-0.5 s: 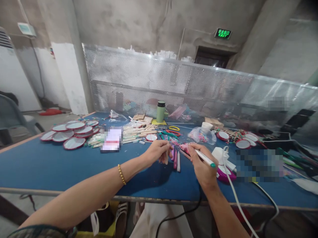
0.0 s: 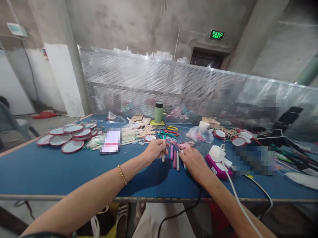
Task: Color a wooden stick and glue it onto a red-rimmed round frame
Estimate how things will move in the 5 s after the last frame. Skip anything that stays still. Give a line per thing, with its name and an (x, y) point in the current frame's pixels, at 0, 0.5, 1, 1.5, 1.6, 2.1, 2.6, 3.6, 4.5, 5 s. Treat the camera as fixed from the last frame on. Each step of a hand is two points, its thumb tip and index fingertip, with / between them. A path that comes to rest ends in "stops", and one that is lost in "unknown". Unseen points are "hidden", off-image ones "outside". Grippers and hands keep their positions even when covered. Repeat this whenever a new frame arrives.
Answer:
wooden stick: (163, 151) (164, 150) (164, 148) (164, 148) (164, 149) (176, 159) (177, 160) (175, 167) stops
pink marker: (174, 159) (174, 159) (175, 161) (172, 161) (182, 155) (199, 152) (203, 158) (195, 162) stops
left hand: (166, 145)/(169, 147) (169, 145)/(168, 147) (165, 143)/(167, 145) (168, 142)/(167, 145) (169, 142)/(168, 146) (183, 152)/(180, 158) (184, 154)/(181, 162) (185, 159)/(180, 166) stops
right hand: (183, 156)/(181, 158) (178, 153)/(178, 158) (173, 158)/(174, 160) (173, 157)/(172, 160) (178, 154)/(176, 155) (189, 147)/(190, 151) (188, 147)/(188, 148) (182, 153)/(181, 157) stops

